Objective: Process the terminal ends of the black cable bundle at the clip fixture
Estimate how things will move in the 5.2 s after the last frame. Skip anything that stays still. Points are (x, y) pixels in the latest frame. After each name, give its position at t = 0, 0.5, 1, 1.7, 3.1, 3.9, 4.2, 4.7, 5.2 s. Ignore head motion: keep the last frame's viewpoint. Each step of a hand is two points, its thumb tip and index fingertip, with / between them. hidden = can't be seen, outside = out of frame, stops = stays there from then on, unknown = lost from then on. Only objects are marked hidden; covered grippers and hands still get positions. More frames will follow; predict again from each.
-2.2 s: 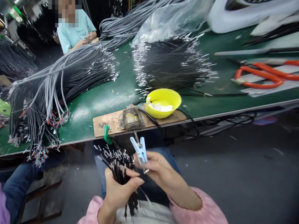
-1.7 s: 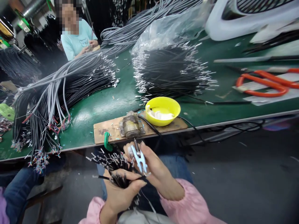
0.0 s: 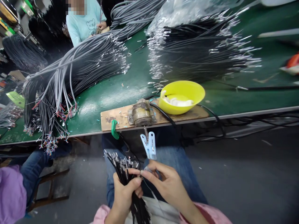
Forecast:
black cable bundle: (129, 182) (134, 182) (131, 182) (136, 185) (129, 176) (138, 191) (134, 187) (133, 180) (132, 179)
left hand: (139, 177)/(137, 172) (152, 182)/(144, 195) (147, 172)/(141, 180) (144, 172)/(143, 182) (145, 169)/(145, 174) (159, 194)/(154, 205) (144, 175)/(139, 187) (143, 169)/(144, 179) (142, 170)/(142, 180)
right hand: (140, 167)/(150, 181) (141, 169)/(143, 176) (148, 165)/(152, 179) (147, 169)/(148, 174) (153, 165)/(153, 172) (157, 189)/(160, 192) (150, 175)/(148, 176) (152, 170)/(148, 176) (147, 171)/(148, 177)

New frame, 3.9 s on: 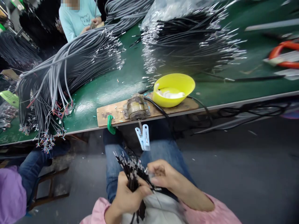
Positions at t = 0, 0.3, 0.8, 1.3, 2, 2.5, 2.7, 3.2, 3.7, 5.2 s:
black cable bundle: (134, 182) (130, 178) (128, 171) (128, 171) (127, 174) (128, 176) (129, 175) (129, 175) (130, 178) (126, 160)
left hand: (153, 183)/(149, 194) (139, 167)/(135, 178) (138, 161)/(139, 170) (137, 162)/(138, 171) (136, 167)/(138, 174) (139, 169)/(139, 176) (140, 170)/(139, 177) (139, 166)/(138, 175) (141, 164)/(137, 177) (144, 155)/(143, 157)
right hand: (152, 179)/(155, 182) (144, 166)/(142, 167) (146, 161)/(143, 166) (142, 162)/(143, 168) (144, 160)/(142, 160) (146, 163)/(141, 166) (149, 157)/(143, 163) (144, 161)/(146, 172) (152, 154)/(151, 161) (148, 123)/(135, 132)

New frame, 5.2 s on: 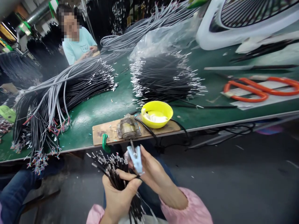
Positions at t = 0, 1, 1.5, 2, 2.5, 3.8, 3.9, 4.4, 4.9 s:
black cable bundle: (121, 183) (133, 215) (136, 217) (137, 222) (135, 220) (126, 207) (126, 200) (126, 189) (126, 195)
left hand: (139, 178)/(138, 180) (148, 214)/(142, 193) (151, 221)/(148, 210) (153, 223)/(154, 215) (148, 217)/(148, 208) (143, 205)/(135, 205) (144, 197)/(134, 198) (140, 182)/(135, 187) (139, 186)/(134, 190)
right hand: (139, 146)/(129, 153) (147, 203)/(147, 210) (149, 203)/(151, 199) (146, 213)/(141, 211) (149, 213)/(149, 219) (140, 186)/(141, 193) (137, 183)/(139, 189) (134, 170)/(138, 182) (131, 181)/(133, 188)

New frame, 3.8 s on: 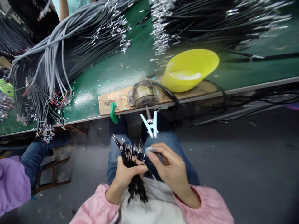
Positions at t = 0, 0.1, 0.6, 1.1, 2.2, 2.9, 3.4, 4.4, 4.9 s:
black cable bundle: (132, 168) (132, 163) (133, 153) (132, 159) (130, 167) (133, 167) (132, 169) (127, 152) (131, 156)
left hand: (151, 166)/(141, 167) (152, 160)/(141, 161) (149, 147)/(143, 152) (147, 151)/(141, 155) (145, 160)/(139, 163) (143, 160)/(147, 168) (148, 161)/(144, 173) (147, 148)/(144, 149) (147, 149)/(143, 154)
right hand: (147, 151)/(148, 157) (145, 149)/(146, 154) (144, 136)/(147, 148) (140, 146)/(141, 152) (141, 148)/(145, 161) (143, 148)/(147, 162) (144, 152)/(148, 162) (154, 110)/(139, 121) (153, 141)/(153, 149)

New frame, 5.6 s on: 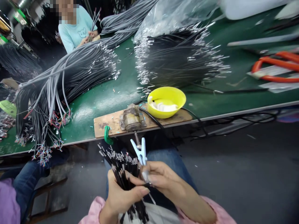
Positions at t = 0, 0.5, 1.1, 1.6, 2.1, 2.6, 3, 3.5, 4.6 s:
black cable bundle: (126, 182) (122, 173) (125, 174) (125, 181) (134, 187) (130, 188) (130, 188) (130, 188) (131, 185)
left hand: (150, 185)/(144, 187) (141, 170)/(140, 173) (144, 170)/(141, 174) (140, 173)/(141, 172) (153, 192)/(141, 200) (143, 182)/(143, 200) (143, 182)/(139, 191) (142, 176)/(139, 189) (136, 168)/(141, 185)
right hand: (147, 173)/(142, 176) (139, 137)/(128, 142) (144, 137)/(133, 146) (147, 160)/(150, 172) (138, 173)/(140, 185) (137, 171)/(140, 184) (137, 169)/(140, 183) (136, 167)/(140, 182) (142, 168)/(144, 183)

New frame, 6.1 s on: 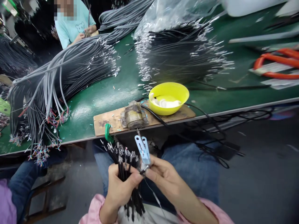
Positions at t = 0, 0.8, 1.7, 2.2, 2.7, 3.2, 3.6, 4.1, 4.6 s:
black cable bundle: (125, 177) (125, 170) (128, 180) (130, 185) (129, 190) (130, 190) (129, 186) (127, 186) (127, 181)
left hand: (141, 169)/(137, 178) (149, 168)/(140, 172) (140, 176)/(142, 183) (142, 178)/(140, 183) (139, 176)/(137, 189) (137, 179)/(141, 192) (139, 177)/(141, 191) (136, 170)/(135, 184) (147, 179)/(144, 182)
right hand: (143, 169)/(140, 174) (139, 131)/(137, 145) (135, 165)/(136, 172) (136, 169)/(136, 176) (141, 170)/(144, 184) (141, 173)/(140, 182) (141, 169)/(143, 179) (142, 171)/(141, 178) (151, 173)/(145, 178)

